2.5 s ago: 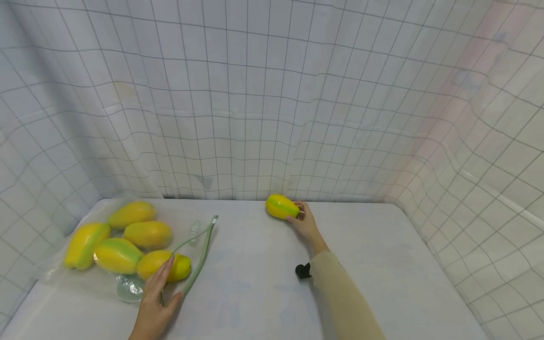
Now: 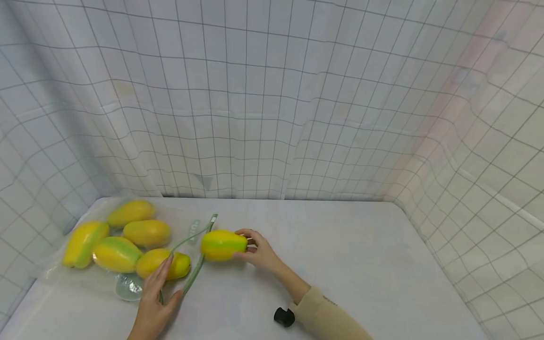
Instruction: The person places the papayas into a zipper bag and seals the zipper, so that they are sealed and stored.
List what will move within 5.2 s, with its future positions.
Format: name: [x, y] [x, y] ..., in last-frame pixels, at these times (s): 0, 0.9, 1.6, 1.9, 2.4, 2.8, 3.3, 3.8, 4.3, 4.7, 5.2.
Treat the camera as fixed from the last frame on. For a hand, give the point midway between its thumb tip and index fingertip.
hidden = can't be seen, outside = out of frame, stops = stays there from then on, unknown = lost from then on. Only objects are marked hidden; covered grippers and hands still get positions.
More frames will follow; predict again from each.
yellow-green papaya: [223, 245] [211, 258] [202, 256] [198, 254] [191, 250] [186, 246] [182, 243] [179, 241] [178, 239] [178, 238] [180, 243]
right hand: [227, 243] [215, 255] [204, 252] [198, 251] [193, 251] [190, 248] [189, 247] [186, 247] [184, 245] [184, 245] [203, 228]

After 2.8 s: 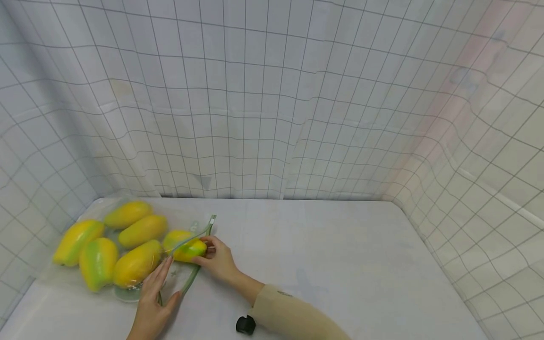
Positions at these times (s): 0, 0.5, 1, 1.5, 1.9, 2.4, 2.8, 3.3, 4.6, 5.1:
yellow-green papaya: [184, 246] [180, 242] [177, 240] [177, 238] [176, 237] [178, 242] stops
left hand: [169, 276] [168, 276] [169, 275] [170, 275] [171, 274] [170, 276] [169, 275] [170, 275] [175, 216] [195, 211]
right hand: [188, 248] [187, 247] [185, 246] [183, 245] [182, 244] [202, 228] [204, 219] [201, 222] stops

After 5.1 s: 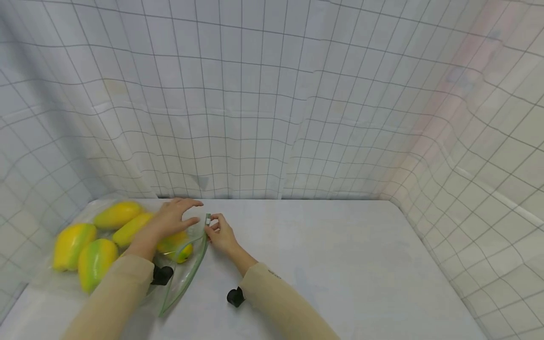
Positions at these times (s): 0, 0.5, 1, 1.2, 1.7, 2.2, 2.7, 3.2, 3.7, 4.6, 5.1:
left hand: [192, 212] [196, 216] [195, 216] [195, 215] [187, 209] [182, 205] [177, 199] [175, 197] [175, 193] [179, 195] [181, 197]
right hand: [199, 224] [198, 224] [197, 222] [197, 223] [190, 240] [187, 258] [185, 275] [186, 289] [189, 305] [198, 245] [192, 233]

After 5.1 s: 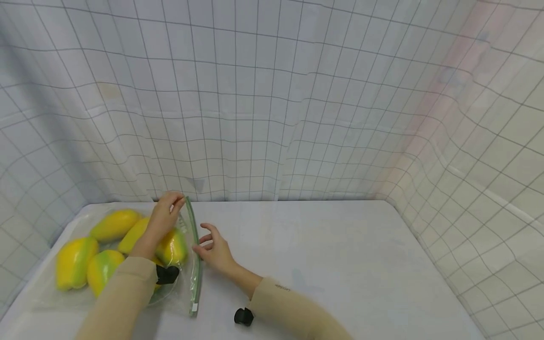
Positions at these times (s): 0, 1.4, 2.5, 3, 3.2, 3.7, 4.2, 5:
yellow-green papaya: [172, 247] [172, 247] [172, 247] [172, 247] [173, 247] [186, 245] [214, 243] [260, 246]
clear zipper bag of papayas with green seal: [125, 257] [127, 257] [128, 256] [129, 256] [129, 255] [144, 255] [176, 254] [230, 259]
left hand: [177, 200] [95, 205] [59, 246] unknown
right hand: [188, 235] [185, 244] [186, 244] [185, 244] [185, 244] [200, 241] [227, 239] [273, 239]

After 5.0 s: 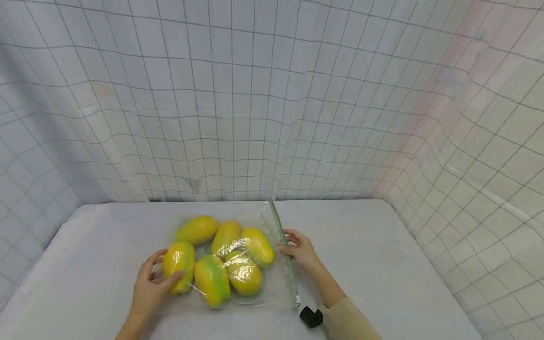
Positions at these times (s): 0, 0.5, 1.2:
yellow-green papaya: [258, 246] [281, 249] hidden
clear zipper bag of papayas with green seal: [228, 260] [253, 262] hidden
left hand: [166, 258] [194, 265] unknown
right hand: [271, 239] [293, 241] unknown

